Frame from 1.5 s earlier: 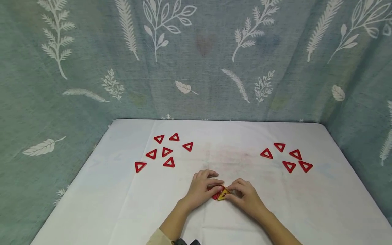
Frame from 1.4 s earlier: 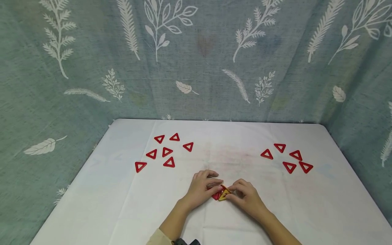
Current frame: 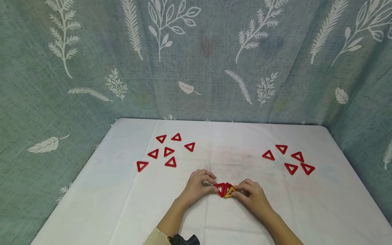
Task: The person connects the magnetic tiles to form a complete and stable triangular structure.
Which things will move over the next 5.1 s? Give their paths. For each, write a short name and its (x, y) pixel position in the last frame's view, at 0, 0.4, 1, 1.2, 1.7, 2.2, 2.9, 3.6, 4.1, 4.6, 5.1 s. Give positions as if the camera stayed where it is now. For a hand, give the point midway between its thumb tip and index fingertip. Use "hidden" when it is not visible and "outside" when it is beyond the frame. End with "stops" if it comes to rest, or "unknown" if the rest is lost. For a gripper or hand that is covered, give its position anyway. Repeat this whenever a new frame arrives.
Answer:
yellow and red magnetic tile pyramid: (227, 191) (227, 190) (228, 189) (228, 189) (229, 186) (228, 182) (228, 170) (228, 155) (227, 143) (227, 137) (227, 137)
left hand: (210, 186) (216, 185) (218, 190) (218, 190) (217, 189) (217, 184) (216, 171) (217, 156) (215, 143) stops
right hand: (225, 192) (225, 192) (225, 192) (225, 192) (225, 191) (225, 187) (225, 174) (224, 157) (224, 145) (223, 140) (224, 142)

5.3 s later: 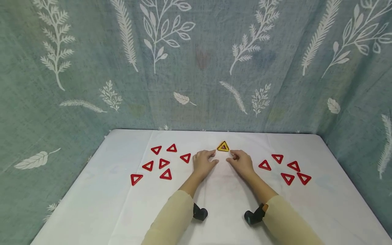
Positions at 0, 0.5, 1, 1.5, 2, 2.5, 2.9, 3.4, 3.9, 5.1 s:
red triangular magnetic tile: (167, 175) (167, 175) (167, 175) (167, 175) (167, 175) (167, 175) (168, 174) (170, 177) (171, 179) (188, 187)
red triangular magnetic tile: (288, 178) (288, 178) (288, 178) (288, 178) (288, 178) (288, 178) (287, 178) (286, 180) (284, 181) (268, 188)
left hand: (209, 155) (204, 163) (196, 173) (182, 180) (166, 178) (160, 173) (163, 172) (164, 175) (166, 177) (183, 186)
right hand: (221, 155) (225, 162) (234, 171) (246, 181) (262, 183) (284, 180) (282, 179) (280, 180) (278, 182) (262, 188)

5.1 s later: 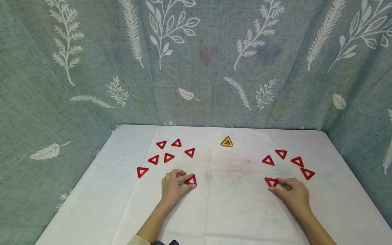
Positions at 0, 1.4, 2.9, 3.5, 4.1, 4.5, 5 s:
red triangular magnetic tile: (192, 180) (216, 184) (228, 189) stops
red triangular magnetic tile: (271, 182) (245, 187) (237, 190) stops
left hand: (187, 179) (211, 184) (223, 188) (221, 186) (203, 178) (190, 170) (186, 160)
right hand: (265, 183) (239, 188) (231, 189) stops

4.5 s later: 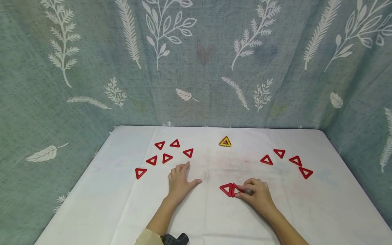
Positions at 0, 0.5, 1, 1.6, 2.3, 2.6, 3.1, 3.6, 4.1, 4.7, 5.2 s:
red triangular magnetic tile: (189, 152) (189, 152) (189, 152) (196, 157) (205, 168) (209, 172) (215, 176) (221, 179) stops
left hand: (188, 171) (184, 160) (182, 152) (187, 156) (197, 169) (200, 173) (206, 176) (211, 178) (214, 181) (213, 179) (201, 182)

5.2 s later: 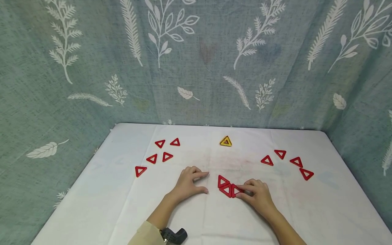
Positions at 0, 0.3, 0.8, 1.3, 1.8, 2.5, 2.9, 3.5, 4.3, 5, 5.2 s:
red triangular magnetic tile: (167, 157) (167, 157) (167, 157) (167, 157) (168, 158) (176, 165) (184, 170) (194, 175) (212, 185) (221, 192) (221, 192)
left hand: (201, 182) (193, 181) (177, 175) (162, 162) (162, 156) (169, 163) (177, 168) (188, 174) (205, 184) (214, 191) (214, 191)

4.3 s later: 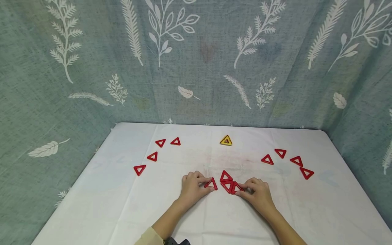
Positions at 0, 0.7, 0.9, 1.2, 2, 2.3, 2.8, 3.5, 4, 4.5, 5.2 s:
red triangular magnetic tile: (228, 186) (227, 186) (228, 186) (228, 186) (226, 193) stops
red triangular magnetic tile: (225, 177) (226, 177) (226, 177) (226, 177) (221, 184) (221, 185) (222, 186) (222, 188) stops
red triangular magnetic tile: (212, 184) (221, 191) (221, 191) (221, 191) (222, 201) stops
left hand: (205, 183) (215, 190) (215, 190) (215, 187) (212, 185) (212, 186) (212, 192) (211, 189) (212, 191) stops
right hand: (230, 189) (230, 189) (230, 189) (230, 188) (228, 192) (228, 194) (229, 194) (230, 194) (229, 195) (229, 192) (222, 191)

